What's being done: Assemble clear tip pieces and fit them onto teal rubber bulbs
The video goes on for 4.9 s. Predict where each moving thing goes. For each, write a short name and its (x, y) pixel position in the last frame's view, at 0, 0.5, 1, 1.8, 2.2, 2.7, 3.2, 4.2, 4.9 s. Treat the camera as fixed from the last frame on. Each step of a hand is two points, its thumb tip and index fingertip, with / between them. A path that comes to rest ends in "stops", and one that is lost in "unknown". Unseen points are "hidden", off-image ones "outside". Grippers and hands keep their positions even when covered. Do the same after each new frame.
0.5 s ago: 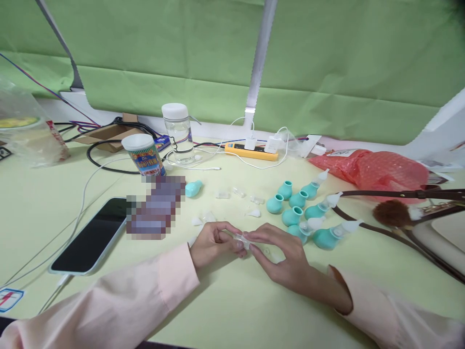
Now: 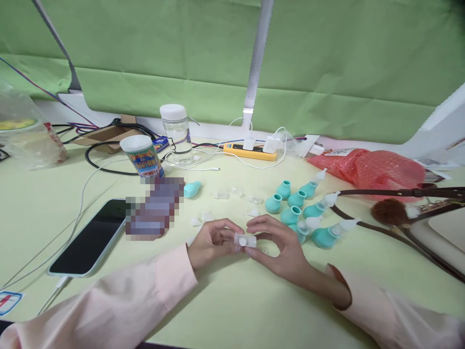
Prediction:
teal rubber bulb: (290, 216) (290, 216) (290, 216) (290, 216) (288, 216) (281, 213) (253, 248) (262, 237) (264, 241)
clear plastic connector: (246, 240) (243, 245) (243, 244) (240, 238) (240, 238) (239, 236) (235, 229) (236, 231) (239, 237)
left hand: (245, 250)/(242, 236) (246, 250)/(240, 243) (245, 251)/(242, 239) (246, 250)/(241, 234) (246, 250)/(241, 235) (245, 245)/(238, 234) (241, 235)/(236, 227) (240, 236)/(239, 230) (246, 245)/(247, 237)
right hand: (250, 249)/(247, 234) (245, 254)/(242, 243) (245, 253)/(243, 242) (284, 212)/(286, 207) (293, 215)/(296, 217) (289, 213)/(288, 212) (256, 252)/(248, 243) (258, 243)/(252, 229) (256, 241)/(253, 231)

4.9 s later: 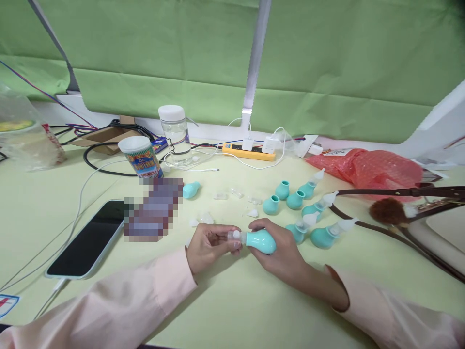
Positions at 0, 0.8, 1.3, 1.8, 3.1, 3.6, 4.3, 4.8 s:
clear plastic connector: (238, 238) (241, 247) (240, 246) (237, 240) (241, 233) (243, 235) (246, 240) (246, 242)
white silicone nozzle tip: hidden (200, 230) (200, 230) hidden (229, 222) (234, 228) (235, 236) (235, 238)
left hand: (244, 246)/(245, 238) (242, 255)/(248, 244) (241, 255)/(249, 244) (231, 243)/(239, 226) (232, 227)/(231, 217) (233, 227)/(233, 223) (237, 240)/(238, 232) (238, 244)/(239, 234)
right hand: (255, 242)/(252, 232) (251, 260)/(246, 244) (248, 262)/(246, 245) (246, 253)/(246, 240) (243, 245)/(245, 245) (251, 245)/(248, 234) (255, 248)/(257, 249) (254, 250)/(257, 250)

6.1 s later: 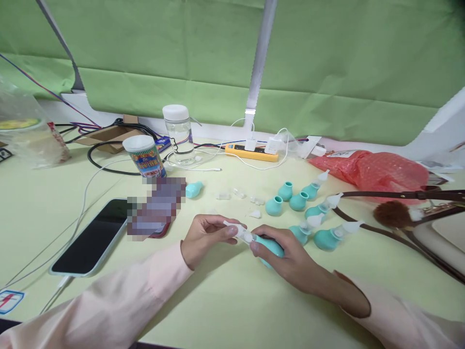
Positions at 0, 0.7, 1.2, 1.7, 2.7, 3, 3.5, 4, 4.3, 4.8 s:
teal rubber bulb: (270, 249) (269, 229) stops
clear plastic connector: (248, 237) (274, 218) (275, 221) stops
clear plastic connector: hidden hidden hidden hidden (224, 222) (224, 222) (223, 224) (228, 231) (231, 235) (237, 245)
white silicone nozzle tip: (236, 230) (277, 208) (277, 213) stops
left hand: (240, 230)/(242, 227) (231, 237)/(237, 227) (218, 226)/(226, 225) (222, 226)/(230, 225) (220, 226)/(220, 216) (208, 221)/(211, 211) (214, 223)/(228, 218) (236, 245)/(234, 239) (242, 250)/(228, 250) (245, 236)/(239, 238)
right hand: (252, 244)/(251, 248) (274, 222)/(274, 202) (273, 219)/(271, 202) (296, 209)/(290, 196) (308, 227)/(302, 224) (276, 263)/(277, 269) (275, 255)/(273, 264) (257, 250)/(249, 252) (255, 253)/(247, 255) (251, 261)/(243, 265)

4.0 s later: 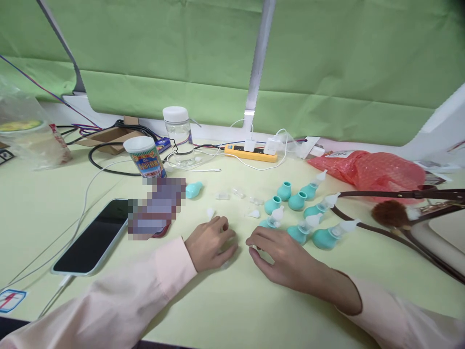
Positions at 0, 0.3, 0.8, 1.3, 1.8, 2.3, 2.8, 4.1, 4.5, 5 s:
clear plastic connector: (227, 230) (230, 234) (236, 243) (240, 238) (242, 242) (241, 239) (243, 241) (242, 244) (243, 245) (239, 237)
left hand: (235, 244)/(233, 239) (241, 249)/(227, 250) (244, 235)/(237, 237) (241, 245)/(248, 236) (242, 247)/(250, 238) (240, 240)/(249, 235) (240, 245)/(248, 233) (243, 250)/(242, 239) (244, 249)/(242, 240) (242, 241)/(239, 232)
right hand: (255, 249)/(247, 250) (253, 251)/(246, 253) (249, 260)/(242, 263) (254, 242)/(245, 237) (254, 241)/(242, 234) (249, 252)/(240, 229) (252, 238)/(246, 229) (282, 203)/(275, 191) (284, 209)/(289, 216) (280, 207)/(282, 214)

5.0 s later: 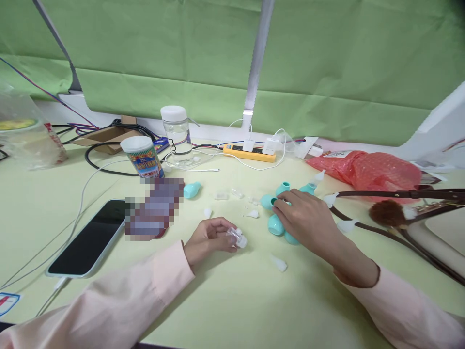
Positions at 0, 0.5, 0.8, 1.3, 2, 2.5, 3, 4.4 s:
teal rubber bulb: (268, 201) (244, 254) (248, 253) (258, 243) (262, 248) (262, 247) (264, 251) (257, 243)
clear plastic connector: (238, 238) (232, 224) (232, 229) (234, 232) (238, 240) (239, 240) (240, 245) (238, 229)
white silicone nozzle tip: (208, 212) (208, 212) (208, 212) (208, 212) (208, 212) (208, 212) (208, 212) (218, 211)
left hand: (241, 242)/(238, 233) (229, 225)/(228, 220) (229, 231)/(229, 223) (230, 230)/(229, 228) (237, 243)/(235, 237) (239, 249)/(238, 238) (239, 257)/(240, 242) (222, 215)/(220, 210)
right hand: (279, 207)/(281, 215) (249, 257)/(243, 237) (247, 260)/(250, 249) (248, 248)/(250, 241) (258, 250)/(258, 249) (253, 270)/(262, 260) (256, 270)/(262, 261) (241, 251)/(243, 249)

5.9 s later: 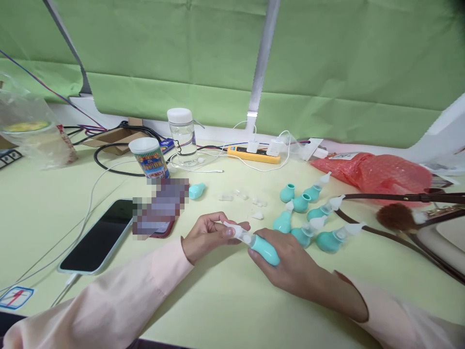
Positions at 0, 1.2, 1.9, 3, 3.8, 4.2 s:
teal rubber bulb: (265, 251) (226, 213) (213, 207) (215, 206) (224, 204) (236, 202)
clear plastic connector: (246, 238) (222, 206) (214, 198) (220, 199) (231, 194) (230, 194)
white silicone nozzle tip: (235, 230) (219, 201) (214, 192) (223, 194) (235, 188) (228, 189)
left hand: (235, 231)/(229, 231) (223, 211)/(219, 203) (195, 199)/(205, 187) (198, 205)/(220, 193) (210, 208)/(221, 201) (222, 214)/(231, 206)
right hand: (254, 250)/(252, 245) (254, 246)/(250, 229) (254, 244)/(247, 236) (249, 233)/(241, 221) (252, 229)/(247, 232) (254, 228)/(248, 227)

